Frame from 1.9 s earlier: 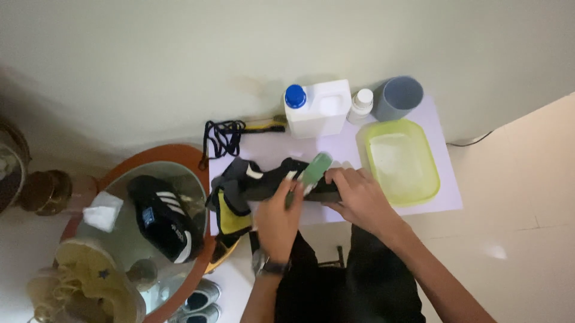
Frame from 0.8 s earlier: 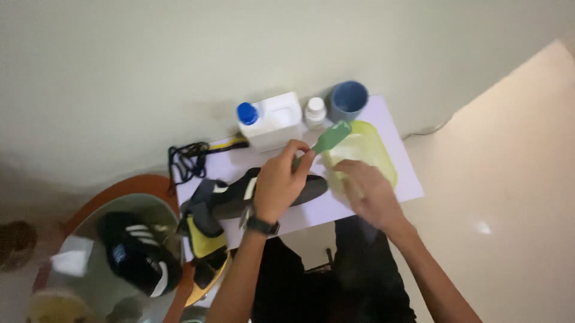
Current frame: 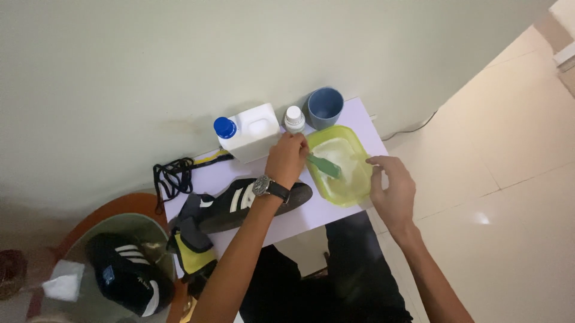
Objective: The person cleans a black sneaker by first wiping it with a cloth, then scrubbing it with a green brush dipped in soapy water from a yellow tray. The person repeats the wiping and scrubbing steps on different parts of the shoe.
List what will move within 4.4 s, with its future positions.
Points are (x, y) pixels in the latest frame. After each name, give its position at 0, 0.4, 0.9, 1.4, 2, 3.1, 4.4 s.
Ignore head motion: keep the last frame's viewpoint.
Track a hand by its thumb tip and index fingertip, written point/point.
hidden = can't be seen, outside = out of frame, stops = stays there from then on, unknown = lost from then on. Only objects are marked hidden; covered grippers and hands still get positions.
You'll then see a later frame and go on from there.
green scrubbing brush: (319, 163) (325, 150) (319, 151) stops
gray and yellow cloth: (190, 240) (190, 240) (190, 240) (177, 244) (148, 262) (267, 208) (244, 235)
left hand: (306, 145)/(304, 146) (311, 141)/(299, 139) (226, 168)/(222, 163) (177, 249)/(160, 224) (152, 258)/(134, 229) (276, 198)/(263, 188) (260, 249)/(252, 227)
right hand: (379, 170)/(369, 161) (376, 171)/(366, 163) (308, 192)/(297, 189) (193, 254)/(176, 256) (180, 271)/(147, 245) (282, 216)/(275, 195) (270, 230)/(260, 195)

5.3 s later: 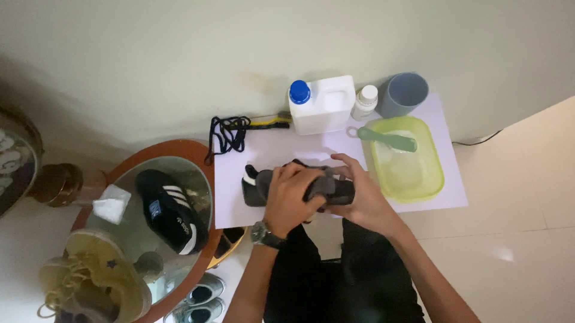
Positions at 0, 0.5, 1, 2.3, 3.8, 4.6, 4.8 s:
green scrubbing brush: (385, 140) (385, 140) (385, 140) (385, 140) (381, 140) (381, 152) (377, 150)
gray and yellow cloth: (314, 184) (295, 193) (286, 212) (234, 177) (282, 148) stops
left hand: (320, 193)/(322, 175) (298, 202)/(294, 181) (287, 226)/(284, 200) (225, 161)/(209, 153) (361, 132)/(367, 134) (357, 141)/(366, 143) (353, 140)/(363, 142)
right hand: (321, 212)/(330, 155) (324, 209)/(331, 155) (320, 209)/(328, 159) (328, 200)/(319, 172) (439, 171)/(439, 144) (440, 179)/(440, 145) (437, 176)/(440, 143)

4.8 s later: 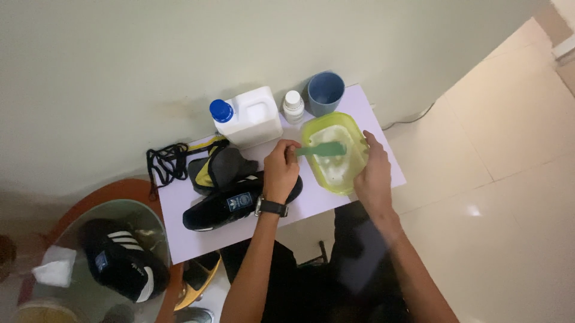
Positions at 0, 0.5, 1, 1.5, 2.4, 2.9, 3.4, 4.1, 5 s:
black sneaker with white stripes: (241, 202) (241, 202) (241, 202) (241, 202) (241, 202) (241, 202) (241, 202) (232, 203) (230, 194)
green scrubbing brush: (316, 150) (309, 146) (297, 145) (312, 143) (324, 134) (313, 148) (314, 142) (252, 164) (255, 185)
left hand: (288, 146)/(298, 146) (279, 144)/(290, 144) (270, 140)/(280, 138) (284, 139)/(294, 138) (299, 144)/(309, 133) (288, 148)/(294, 142) (285, 151)/(294, 147) (233, 178)/(233, 175) (238, 193)/(234, 199)
right hand: (370, 164)/(365, 133) (374, 167)/(367, 132) (375, 166)/(367, 132) (375, 162)/(367, 133) (375, 165)/(366, 133) (374, 165)/(367, 135) (370, 162)/(358, 142) (267, 216)/(270, 167) (258, 208)/(275, 156)

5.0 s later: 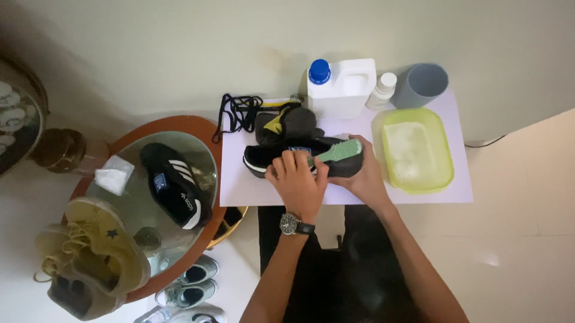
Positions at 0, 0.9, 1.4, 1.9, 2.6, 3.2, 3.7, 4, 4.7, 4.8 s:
green scrubbing brush: (332, 154) (331, 154) (333, 152) (322, 160) (282, 173) (268, 167) (308, 168) (301, 167) (289, 166) (310, 172)
left hand: (313, 158)/(306, 162) (311, 157)/(305, 163) (314, 153)/(308, 159) (306, 156)/(297, 168) (270, 172)/(261, 187) (255, 163)/(247, 181) (298, 161)/(281, 176) (289, 163)/(278, 172) (275, 164)/(265, 176) (295, 165)/(285, 180)
right hand: (323, 179)/(354, 133) (324, 179)/(348, 138) (323, 178)/(350, 143) (322, 182)/(353, 140) (319, 186)/(354, 147) (319, 187)/(359, 152) (320, 185)/(362, 153) (316, 186)/(359, 154) stops

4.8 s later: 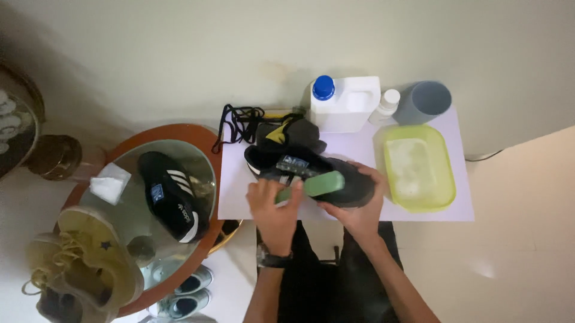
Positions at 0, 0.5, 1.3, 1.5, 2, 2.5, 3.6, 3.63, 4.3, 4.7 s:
green scrubbing brush: (312, 187) (259, 173) (300, 187) (299, 189) (298, 190) (301, 192) (304, 195) (301, 194) (304, 196) (294, 195)
left hand: (297, 179)/(286, 194) (247, 170)/(246, 189) (287, 180)/(278, 198) (287, 180)/(272, 200) (281, 180)/(266, 205) (278, 179)/(267, 205) (283, 182)/(269, 207) (283, 182)/(269, 206) (285, 182)/(269, 209) (276, 181)/(261, 206)
right hand: (318, 204)/(361, 173) (317, 204)/(365, 173) (314, 205)/(361, 173) (314, 206)/(360, 174) (313, 209)/(358, 174) (310, 212)/(354, 178) stops

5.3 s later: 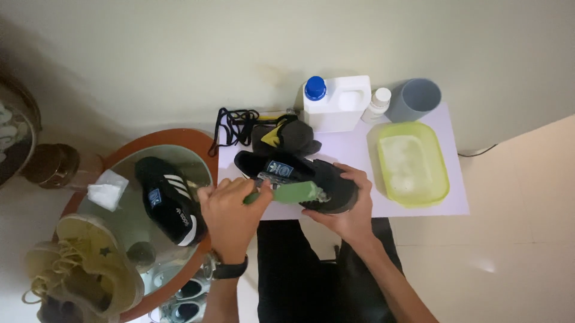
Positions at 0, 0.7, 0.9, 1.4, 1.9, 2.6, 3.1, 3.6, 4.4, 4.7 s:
green scrubbing brush: (282, 193) (298, 194) (296, 192) (296, 195) (297, 197) (284, 188) (304, 185) (309, 184) (281, 188) (311, 185)
left hand: (265, 181)/(254, 208) (278, 181)/(264, 208) (278, 179)/(265, 207) (275, 179)/(262, 209) (276, 182)/(262, 211) (265, 176)/(256, 202) (293, 175)/(273, 198) (301, 176)/(278, 199) (273, 181)/(258, 199) (304, 177)/(282, 194)
right hand: (305, 212)/(346, 178) (304, 215)/(346, 178) (305, 212)/(346, 177) (304, 214)/(346, 180) (304, 214)/(347, 179) (309, 207)/(350, 172) (309, 205)/(351, 167) (310, 203)/(350, 167) (313, 201)/(354, 166) (310, 204)/(351, 169)

